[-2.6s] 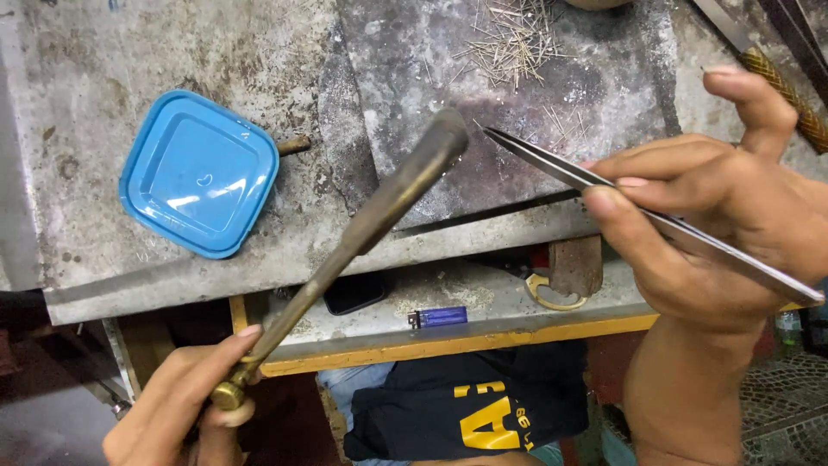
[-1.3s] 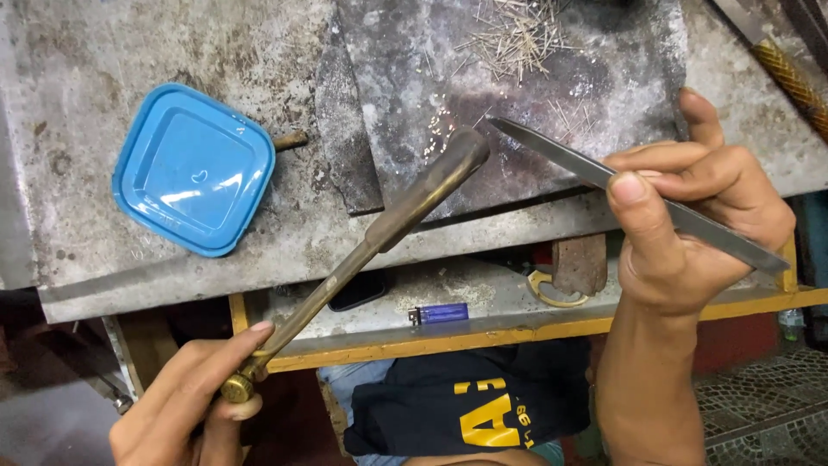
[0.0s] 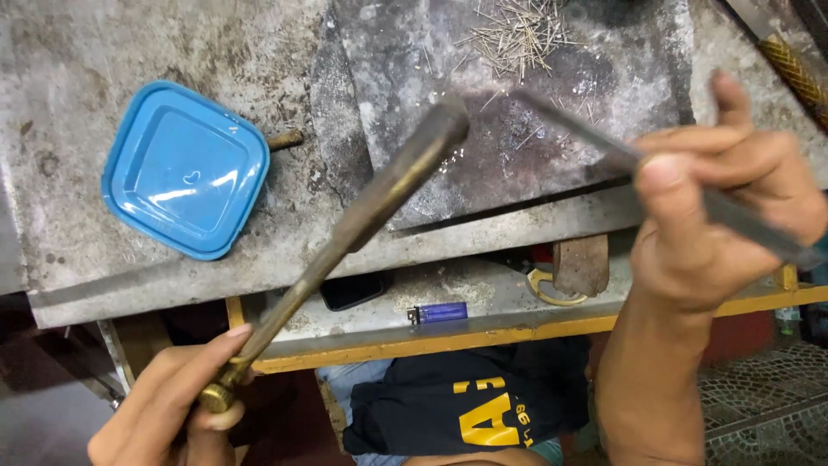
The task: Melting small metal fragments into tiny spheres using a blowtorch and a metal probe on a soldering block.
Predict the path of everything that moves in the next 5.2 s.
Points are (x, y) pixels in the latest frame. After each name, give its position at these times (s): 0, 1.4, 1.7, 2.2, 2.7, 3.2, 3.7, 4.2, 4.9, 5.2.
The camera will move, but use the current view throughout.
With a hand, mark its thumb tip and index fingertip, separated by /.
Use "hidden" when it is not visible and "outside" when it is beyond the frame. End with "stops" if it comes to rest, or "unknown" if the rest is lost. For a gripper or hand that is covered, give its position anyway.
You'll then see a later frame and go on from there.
brass blowtorch: (339, 246) (312, 203) (321, 198) (296, 219) (284, 284) (265, 275) (263, 252) (312, 265) (350, 248) (289, 246)
long steel tweezers: (662, 175) (746, 138) (732, 135) (758, 126) (744, 142) outside outside outside (786, 138) (720, 153)
left hand: (213, 372)/(245, 330) (259, 333)/(262, 269) (254, 335)/(254, 269) (216, 376)/(235, 314) outside/(213, 388) outside/(198, 379) outside/(194, 355) (199, 464)/(225, 354) (218, 423)/(246, 327) (172, 415)/(209, 343)
right hand: (669, 152)/(698, 171) (719, 165)/(765, 131) (728, 153)/(745, 128) (761, 148)/(767, 121) (728, 171)/(764, 137) (787, 152)/outside (716, 101)/(699, 41) (818, 10)/outside (802, 121)/outside (688, 151)/(735, 138)

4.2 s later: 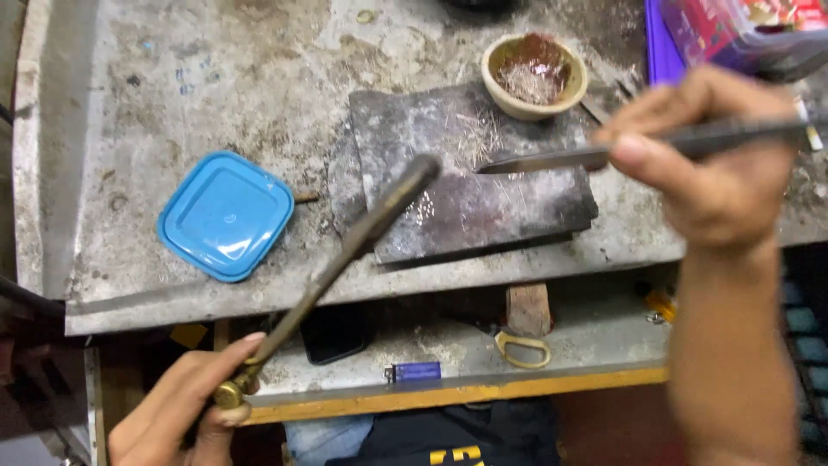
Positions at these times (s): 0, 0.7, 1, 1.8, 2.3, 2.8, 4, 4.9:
brass blowtorch: (330, 276) (356, 268) (309, 272) (313, 277) (353, 270) (335, 288) (351, 279) (346, 280)
long steel tweezers: (640, 148) (624, 211) (595, 221) (573, 168) (596, 209) (593, 231) (536, 238) (535, 236)
left hand: (235, 406)/(257, 339) (252, 378)/(273, 323) (206, 387)/(238, 340) (209, 390)/(237, 346) (256, 370)/(273, 323) (230, 387)/(262, 347) (238, 361)/(270, 336) (235, 362)/(265, 337)
right hand: (608, 144)/(635, 151) (627, 200)/(646, 203) (576, 218)/(603, 212) (525, 184)/(552, 170) (605, 198)/(619, 201) (590, 216)/(608, 225) (525, 223)/(544, 237) (523, 222)/(540, 237)

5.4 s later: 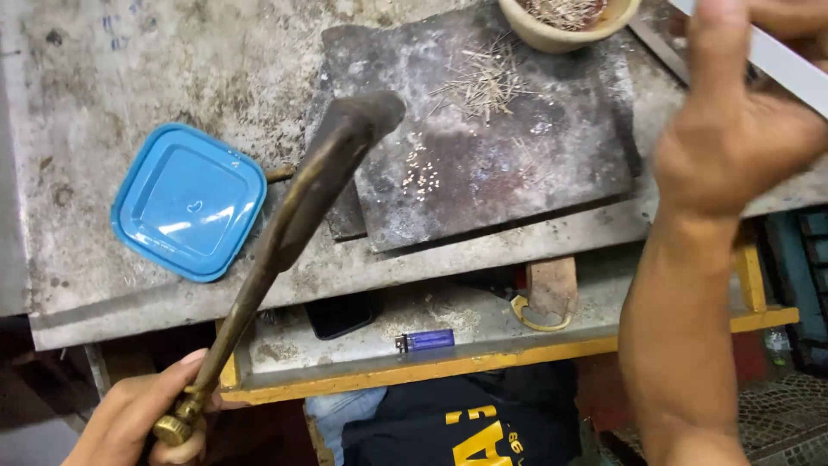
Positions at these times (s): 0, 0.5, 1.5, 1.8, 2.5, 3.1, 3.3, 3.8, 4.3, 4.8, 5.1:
brass blowtorch: (263, 274) (236, 266) (310, 261) (360, 262) (342, 278) (344, 268) (347, 263) (349, 259) (346, 261) (311, 272) (301, 270)
long steel tweezers: (770, 54) (749, 108) (685, 237) (660, 238) (606, 207) (583, 205) (581, 204) (579, 205) (579, 208) (686, 136) (720, 44)
thin silver wire pin: hidden hidden hidden hidden (464, 137) (451, 133) (450, 132) (448, 133) (448, 134) (522, 42) hidden
left hand: (206, 432)/(218, 359) (192, 412)/(196, 340) (216, 418)/(234, 339) (242, 380)/(276, 329) (206, 427)/(261, 351) (231, 387)/(263, 336) (225, 377)/(263, 333) (236, 377)/(260, 329) (232, 388)/(259, 330) (201, 419)/(238, 349) (225, 421)/(237, 342)
right hand: outside/(732, 29) (741, 103)/(784, 106) (634, 194)/(684, 223) (649, 223)/(682, 229) (587, 187)/(619, 208) (565, 181)/(591, 207) (562, 181)/(591, 205) (559, 181)/(587, 203) (556, 182)/(586, 206) (675, 92)/(703, 120) (667, 14)/(726, 30)

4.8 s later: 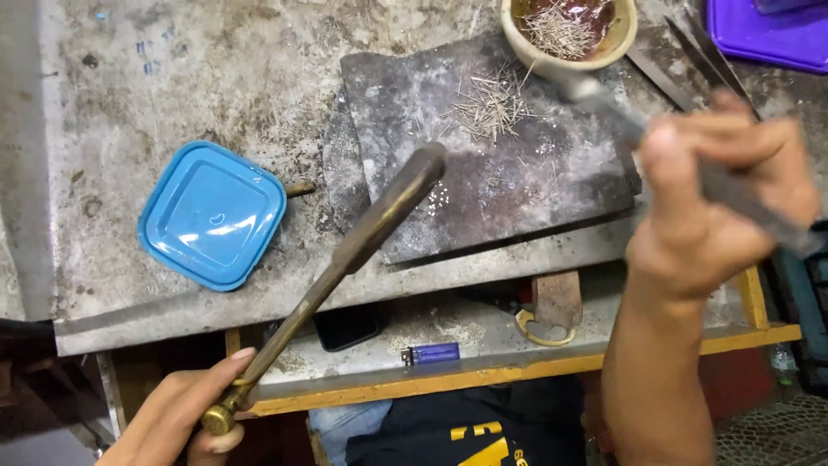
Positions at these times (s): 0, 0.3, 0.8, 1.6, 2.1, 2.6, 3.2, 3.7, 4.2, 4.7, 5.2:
brass blowtorch: (323, 285) (311, 283) (310, 286) (360, 287) (319, 279) (293, 277) (341, 285) (352, 277) (349, 276) (346, 267) (351, 262)
long steel tweezers: (679, 162) (708, 79) (672, 178) (634, 233) (638, 240) (633, 233) (641, 219) (631, 225) (609, 212) (577, 220) (569, 221)
left hand: (216, 427)/(253, 358) (234, 432)/(248, 353) (232, 433)/(250, 353) (261, 393)/(283, 344) (223, 404)/(249, 350) (191, 426)/(224, 357) (235, 401)/(262, 350) (250, 392)/(272, 344) (250, 402)/(270, 341) (247, 396)/(268, 335) (249, 390)/(268, 329)
right hand: (668, 123)/(695, 147) (659, 51)/(713, 67) (616, 181)/(670, 177) (622, 218)/(648, 225) (601, 227)/(635, 233) (562, 256)/(601, 240) (623, 203)/(656, 214) (617, 209)/(648, 223) (591, 190)/(616, 210) (555, 199)/(583, 220) (548, 201)/(574, 223)

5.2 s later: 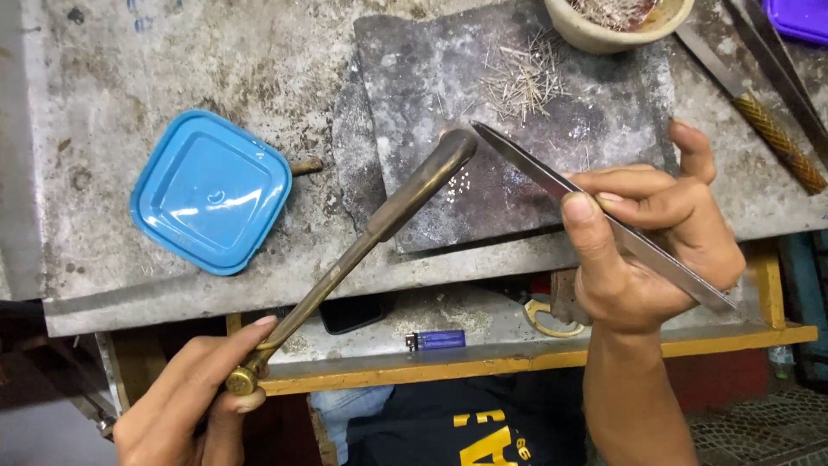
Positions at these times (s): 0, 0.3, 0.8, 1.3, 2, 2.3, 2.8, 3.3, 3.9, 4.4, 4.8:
brass blowtorch: (357, 251) (356, 251) (356, 249) (346, 260) (269, 254) (272, 251) (283, 247) (331, 254) (328, 253) (355, 274) (346, 276)
long steel tweezers: (603, 216) (600, 220) (601, 218) (615, 218) (720, 233) (712, 243) (711, 249) (720, 240) (710, 237) (698, 242) (688, 239)
left hand: (245, 390)/(266, 321) (247, 388)/(266, 320) (249, 383)/(267, 316) (234, 379)/(258, 327) (199, 396)/(213, 332) (202, 401)/(216, 336) (230, 391)/(232, 319) (251, 359)/(265, 309) (249, 356)/(262, 305) (262, 390)/(281, 325) (243, 407)/(274, 336)
right hand: (581, 194)/(608, 219) (577, 193)/(606, 217) (573, 192)/(601, 217) (611, 190)/(632, 216) (663, 194)/(712, 221) (649, 204)/(700, 236) (650, 209)/(698, 247) (712, 231)/(750, 247) (698, 227)/(736, 247) (687, 231)/(726, 242) (670, 226)/(707, 246)

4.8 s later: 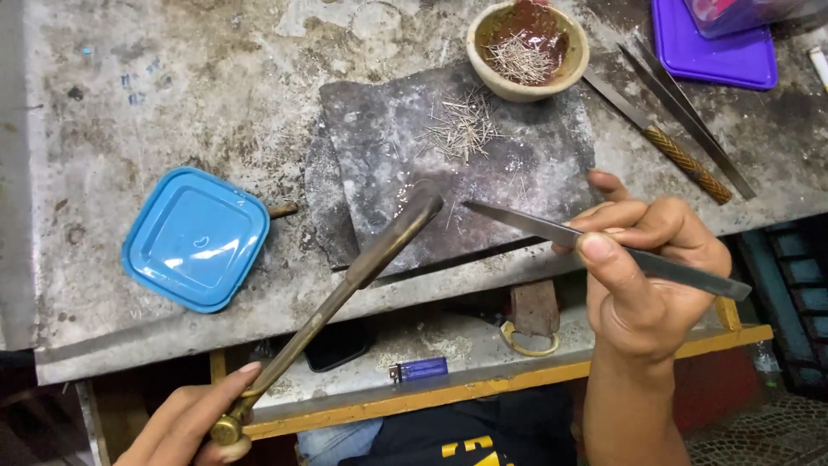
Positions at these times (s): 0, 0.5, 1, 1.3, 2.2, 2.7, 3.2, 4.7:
brass blowtorch: (327, 308) (328, 333) (333, 325) (333, 323) (334, 320) (328, 320) (278, 314) (276, 320)
long steel tweezers: (604, 247) (559, 249) (556, 249) (556, 248) (552, 251) (558, 244) (656, 117) (695, 105)
thin silver wire pin: (452, 215) (437, 198) (435, 196) (436, 194) (431, 199) (438, 189) hidden hidden
left hand: (231, 442)/(260, 369) (233, 459)/(254, 394) outside/(261, 389) (223, 464)/(262, 388) (229, 439)/(262, 379) (217, 460)/(258, 387) (215, 456)/(233, 380) (189, 456)/(213, 387)
right hand: (588, 238)/(620, 251) (542, 235)/(566, 252) (540, 233)/(565, 251) (540, 232)/(565, 251) (534, 235)/(562, 254) (548, 228)/(573, 248) (633, 78)/(655, 109) (632, 99)/(696, 108)

